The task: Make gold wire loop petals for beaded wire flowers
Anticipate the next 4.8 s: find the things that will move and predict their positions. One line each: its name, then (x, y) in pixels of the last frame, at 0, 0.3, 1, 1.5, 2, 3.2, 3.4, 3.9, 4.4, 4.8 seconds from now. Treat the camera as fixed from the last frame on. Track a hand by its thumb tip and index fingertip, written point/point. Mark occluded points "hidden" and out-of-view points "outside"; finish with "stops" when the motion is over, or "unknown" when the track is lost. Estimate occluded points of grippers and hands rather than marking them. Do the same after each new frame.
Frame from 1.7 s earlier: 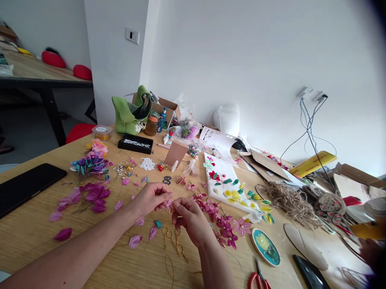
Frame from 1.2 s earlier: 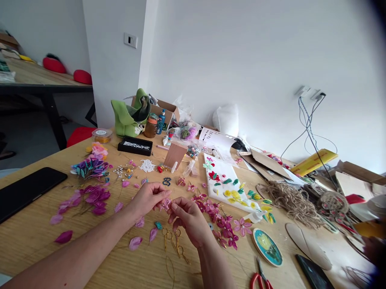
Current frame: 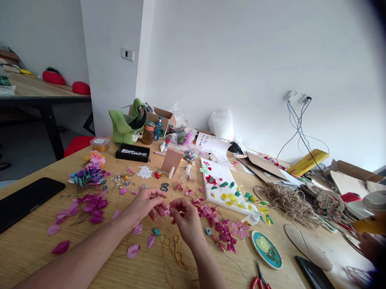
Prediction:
left hand: (168, 199)/(167, 197) (171, 197)/(167, 198) (171, 196)/(165, 201) (170, 195)/(163, 199) (171, 197)/(164, 200) (172, 198)/(166, 205) (172, 199)/(165, 206) (174, 202)/(168, 208) (170, 221)/(168, 228) (170, 226)/(167, 234)
right hand: (169, 208)/(169, 208) (170, 207)/(170, 206) (170, 205)/(173, 198) (169, 204)/(174, 202) (167, 205)/(168, 213) (167, 204)/(168, 214) (167, 204)/(170, 215) (174, 201)/(175, 211) (192, 218)/(190, 219) (195, 222)/(190, 220)

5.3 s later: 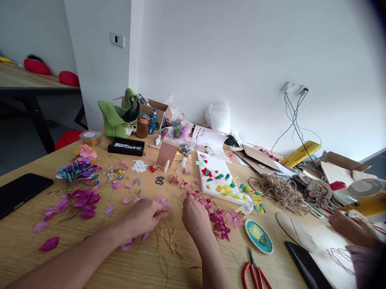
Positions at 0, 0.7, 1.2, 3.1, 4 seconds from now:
left hand: (168, 213)/(165, 219) (166, 193)/(164, 202) (166, 192)/(165, 201) (167, 195)/(164, 189) (166, 194)/(165, 190)
right hand: (189, 207)/(186, 205) (175, 194)/(172, 204) (167, 198)/(170, 209) (238, 224)/(228, 218) (212, 255)/(204, 248)

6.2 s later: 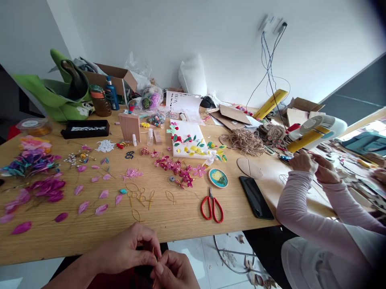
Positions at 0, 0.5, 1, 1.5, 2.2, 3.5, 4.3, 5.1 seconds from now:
gold coiled wire petal piece: (153, 253) (164, 240) (161, 238) stops
left hand: (159, 264)/(160, 263) (154, 226)/(162, 226) (144, 237)/(161, 222) (142, 233)/(154, 215) (145, 239)/(163, 225) (145, 239)/(161, 220) (145, 232)/(157, 211) (149, 233)/(158, 212)
right hand: (158, 263)/(152, 278) (164, 242)/(160, 258) (158, 238)/(156, 257) (158, 235)/(156, 256) (159, 235)/(156, 257) (161, 242)/(157, 257) (161, 243)/(158, 259) (163, 242)/(160, 259)

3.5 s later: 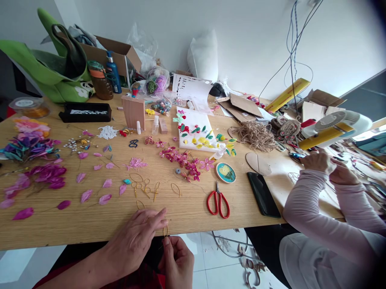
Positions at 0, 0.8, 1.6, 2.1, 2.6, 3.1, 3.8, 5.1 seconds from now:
left hand: (150, 231)/(166, 214) (150, 225)/(163, 205) (155, 226)/(164, 207) (158, 239)/(173, 226) (161, 241)/(166, 242) (157, 238)/(159, 249) (158, 238)/(161, 247) (159, 247)/(156, 245)

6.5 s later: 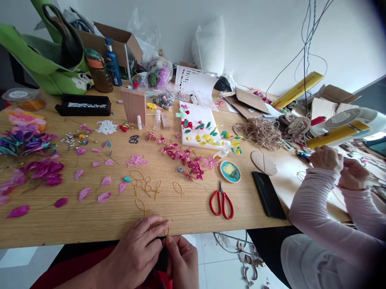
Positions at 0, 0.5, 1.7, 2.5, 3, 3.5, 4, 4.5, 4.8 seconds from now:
gold coiled wire petal piece: (167, 230) (167, 231) (167, 231) (167, 229) (167, 229) (167, 235) (159, 245) (155, 244) (153, 244)
left hand: (159, 240)/(164, 249) (160, 241)/(164, 250) (158, 240)/(162, 250) (156, 242)/(160, 249) (155, 240)/(158, 249) (156, 237)/(166, 239) (153, 244)/(158, 257) (146, 244)/(150, 255) (144, 243)/(149, 253)
right hand: (168, 234)/(162, 250) (170, 234)/(161, 248) (169, 235)/(164, 249) (168, 233)/(166, 251) (169, 235)/(168, 252) (169, 236)/(165, 250) (160, 250)/(156, 267) (158, 246)/(154, 262) (157, 244)/(153, 259)

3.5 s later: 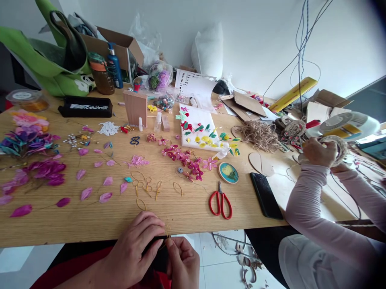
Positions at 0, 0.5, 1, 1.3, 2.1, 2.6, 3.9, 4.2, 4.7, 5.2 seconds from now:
gold coiled wire petal piece: (168, 234) (160, 244) (156, 243) (154, 243) (156, 240) (157, 243) (158, 244) (156, 240) (154, 244) (152, 242)
left hand: (157, 236)/(167, 237) (154, 243)/(160, 255) (148, 242)/(151, 253) (146, 241)/(150, 251) (149, 240)/(150, 248) (150, 240)/(149, 253) (145, 245)/(155, 256) (151, 235)/(148, 243) (160, 248)/(149, 249) (161, 241)/(148, 245)
right hand: (170, 235)/(165, 249) (161, 248)/(157, 265) (159, 244)/(155, 261) (158, 243)/(154, 258) (158, 242)/(155, 250) (153, 244)/(157, 253) (158, 239)/(159, 253) (147, 260)/(161, 226) (157, 258)/(150, 251) (157, 257)/(150, 247)

